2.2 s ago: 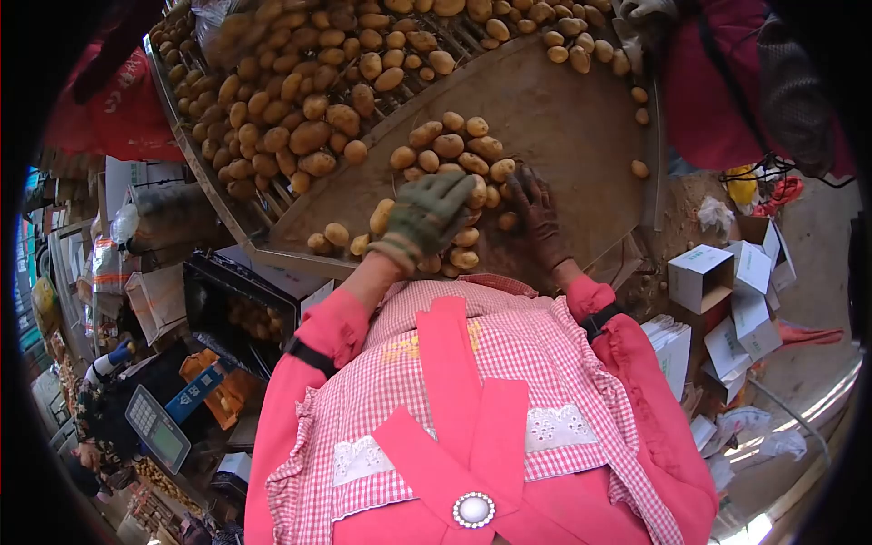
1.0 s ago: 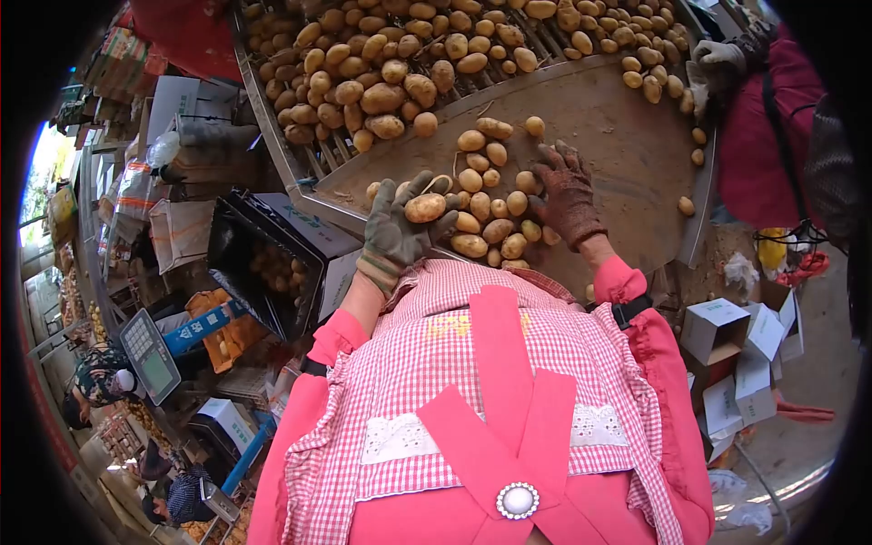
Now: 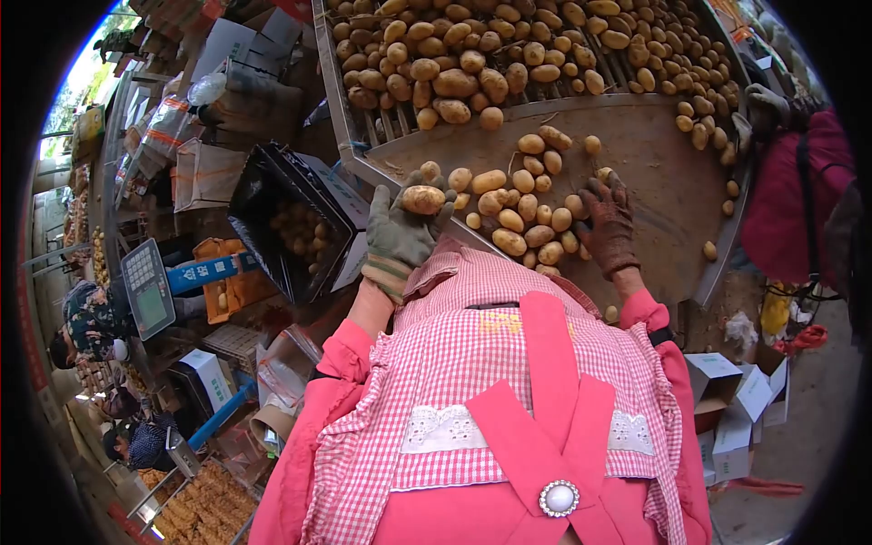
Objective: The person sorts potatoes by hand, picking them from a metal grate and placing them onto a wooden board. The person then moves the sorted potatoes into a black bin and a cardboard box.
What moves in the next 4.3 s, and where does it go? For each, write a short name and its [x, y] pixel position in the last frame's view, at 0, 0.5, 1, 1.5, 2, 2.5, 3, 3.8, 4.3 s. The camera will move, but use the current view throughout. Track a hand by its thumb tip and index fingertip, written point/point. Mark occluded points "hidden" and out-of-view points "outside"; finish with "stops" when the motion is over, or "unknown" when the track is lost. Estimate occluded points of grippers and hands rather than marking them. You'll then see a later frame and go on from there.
oblong potato: [422, 199] [402, 206] hidden hidden hidden hidden hidden hidden hidden
left hand: [379, 187]/[422, 173] [383, 176]/[404, 177] [505, 187]/[501, 171] [493, 198]/[493, 184] [542, 194]/[569, 202] [511, 183]/[536, 195] [524, 205]/[540, 200] [546, 226]/[556, 217] [530, 199]/[545, 201]
right hand: [580, 225]/[584, 192] [588, 238]/[593, 203] [615, 245]/[633, 222] [580, 231]/[580, 199] [558, 242]/[559, 196] [563, 242]/[566, 231] [574, 238]/[575, 206] [550, 237]/[548, 215] [564, 226]/[562, 202]

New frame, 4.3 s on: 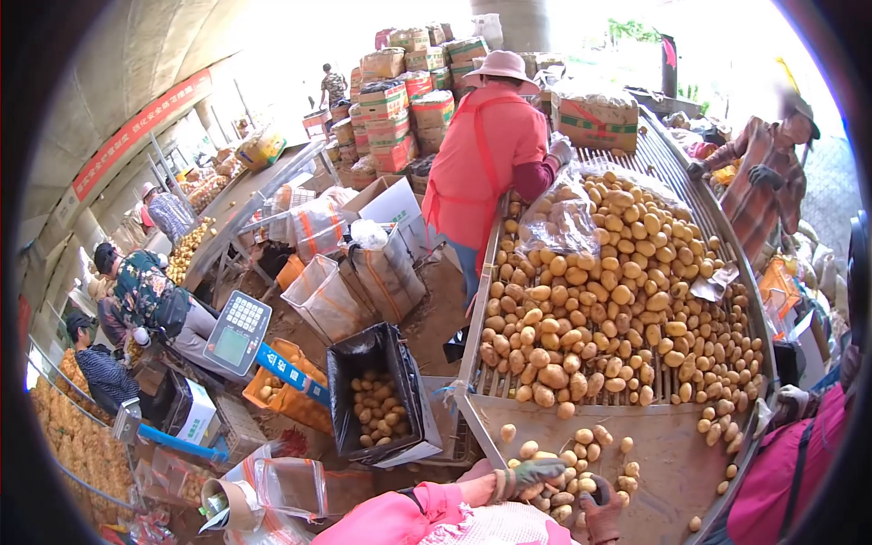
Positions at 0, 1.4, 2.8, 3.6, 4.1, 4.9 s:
pair of brownish potatoes: hidden [543, 461] [523, 492] [443, 472] [449, 465] [460, 451]
small potato: hidden [582, 497] [561, 478] hidden hidden hidden
left hand: [570, 472]/[578, 475] [531, 438]/[551, 434] [554, 472]/[563, 475] [441, 454]/[450, 456] [512, 468]/[519, 461] [437, 432]/[458, 423]
right hand: [584, 494]/[589, 479] [580, 504]/[585, 484] [558, 491]/[563, 468] [520, 501]/[524, 476] stops

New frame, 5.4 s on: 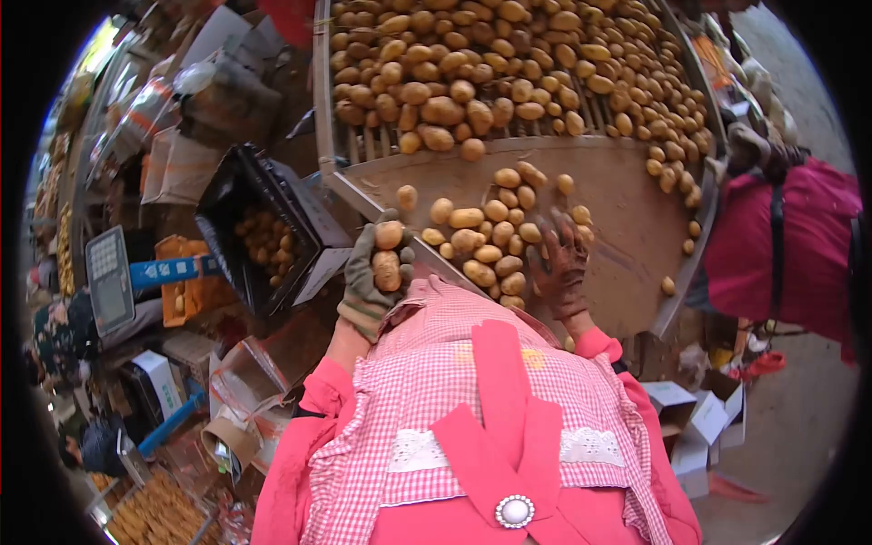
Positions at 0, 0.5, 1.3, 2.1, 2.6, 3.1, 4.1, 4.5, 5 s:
pair of brownish potatoes: [387, 255] [419, 225] [422, 225] [445, 200] hidden hidden hidden hidden hidden
left hand: [368, 227]/[391, 214] [403, 192]/[428, 190] [408, 190]/[432, 189] [445, 197]/[440, 173] [451, 205]/[451, 182] [459, 208]/[460, 180] [462, 214]/[472, 193] stops
right hand: [533, 253]/[541, 221] [540, 261]/[555, 226] [484, 255]/[485, 233] [619, 254]/[647, 239] [594, 312]/[620, 306] [607, 304]/[629, 306] [548, 354]/[554, 355] [545, 350]/[551, 353] [568, 336]/[572, 334]

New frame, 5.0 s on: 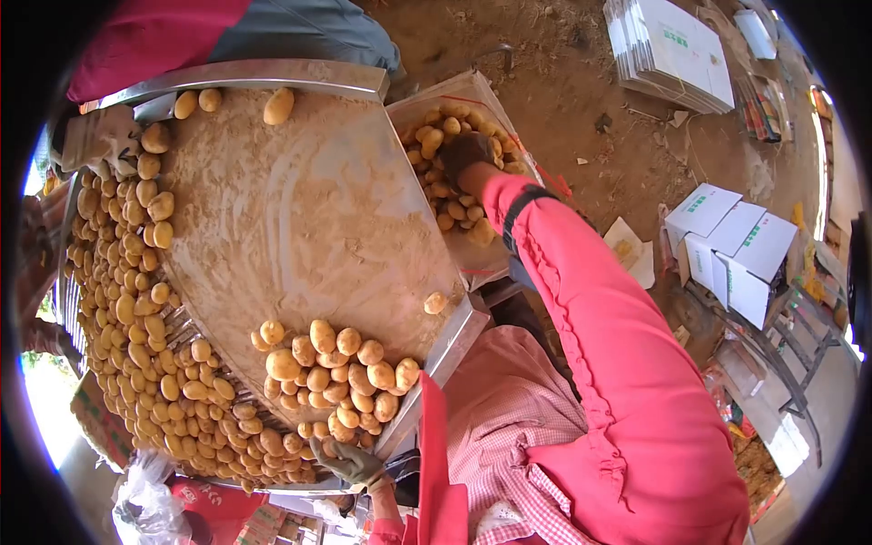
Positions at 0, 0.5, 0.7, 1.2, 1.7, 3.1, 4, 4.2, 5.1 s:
oval yellow potato: hidden hidden hidden hidden hidden [469, 300] hidden hidden [324, 256]
oval tan potato: hidden hidden hidden hidden hidden [415, 289] [297, 402] [382, 321] [276, 237]
right hand: [456, 177]/[453, 163] [478, 200]/[477, 185] [481, 197]/[476, 179] [466, 228]/[467, 226] [441, 211]/[442, 187] [422, 302]/[408, 267] [316, 414]/[274, 389] [386, 339]/[367, 301] [294, 258]/[277, 225]

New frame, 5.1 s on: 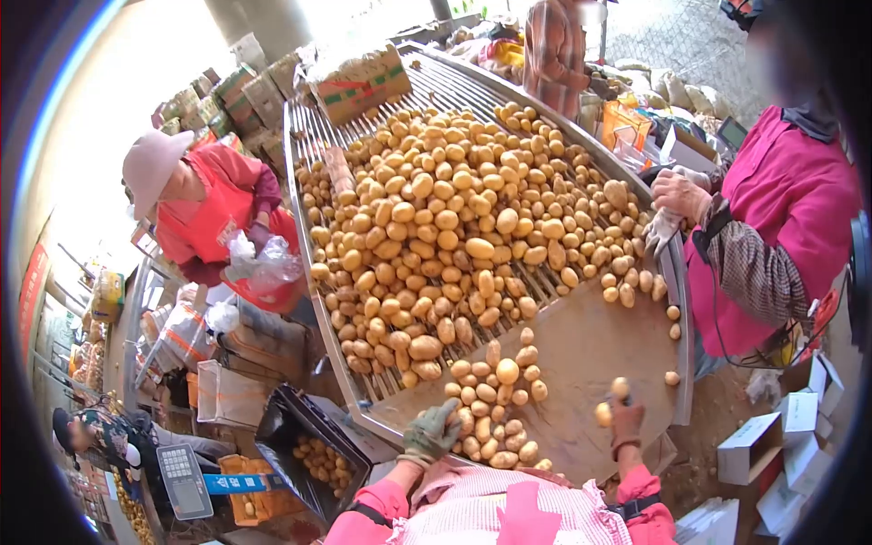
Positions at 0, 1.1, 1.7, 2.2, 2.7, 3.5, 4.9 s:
oval yellow potato: [604, 413] [528, 420] [528, 420] [528, 420] [528, 420] [528, 420] hidden
oval tan potato: [620, 388] [546, 406] [546, 406] [546, 406] [546, 406] [546, 406] hidden
metal gate bar: [684, 375] [684, 375] [686, 337] [678, 320] [678, 340] [629, 434] [629, 434]
right hand: [609, 399]/[621, 386] [568, 420]/[581, 379] [656, 318]/[676, 304] [669, 289]/[675, 285] [663, 311]/[673, 305] [639, 440]/[640, 417] [543, 417]/[543, 395]

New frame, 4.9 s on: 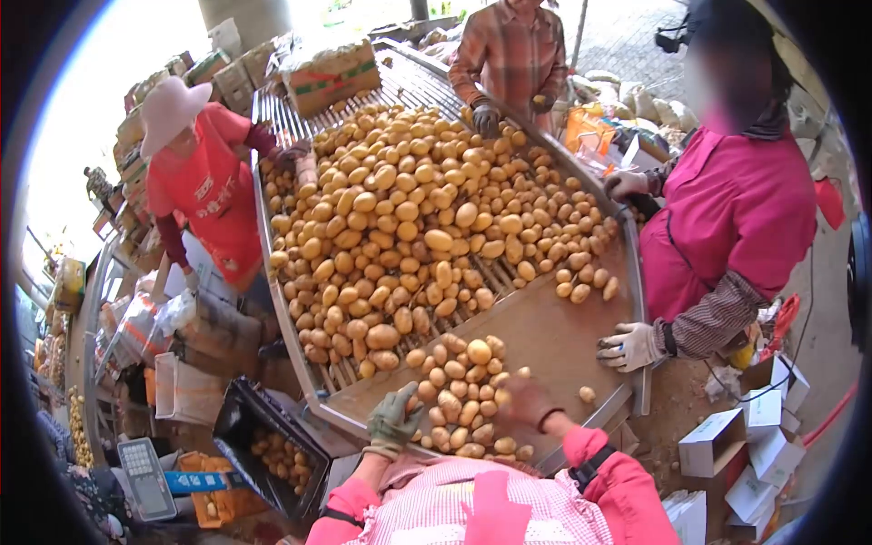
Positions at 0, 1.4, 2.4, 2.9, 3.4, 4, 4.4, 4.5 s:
round yellow potato: [478, 352] [510, 387] [471, 430] [401, 423] [333, 426] [290, 464] hidden hidden
oval yellow potato: hidden hidden [469, 405] [467, 404] [340, 398] [285, 448] hidden hidden
rough lumpy potato: hidden hidden hidden hidden hidden hidden [530, 383] [504, 384]
left hand: [420, 410]/[413, 385] [434, 421]/[426, 395] [379, 377]/[400, 376] [411, 395]/[432, 394] [319, 396]/[345, 386] [271, 450]/[280, 442] [284, 416]/[289, 407] [379, 382]/[399, 379]
right hand: [502, 406]/[502, 384] [509, 401]/[514, 371] [498, 395]/[467, 395] [472, 394]/[467, 374] [441, 419]/[434, 394] [465, 424]/[454, 403] [537, 389]/[527, 374] [521, 396]/[519, 374]

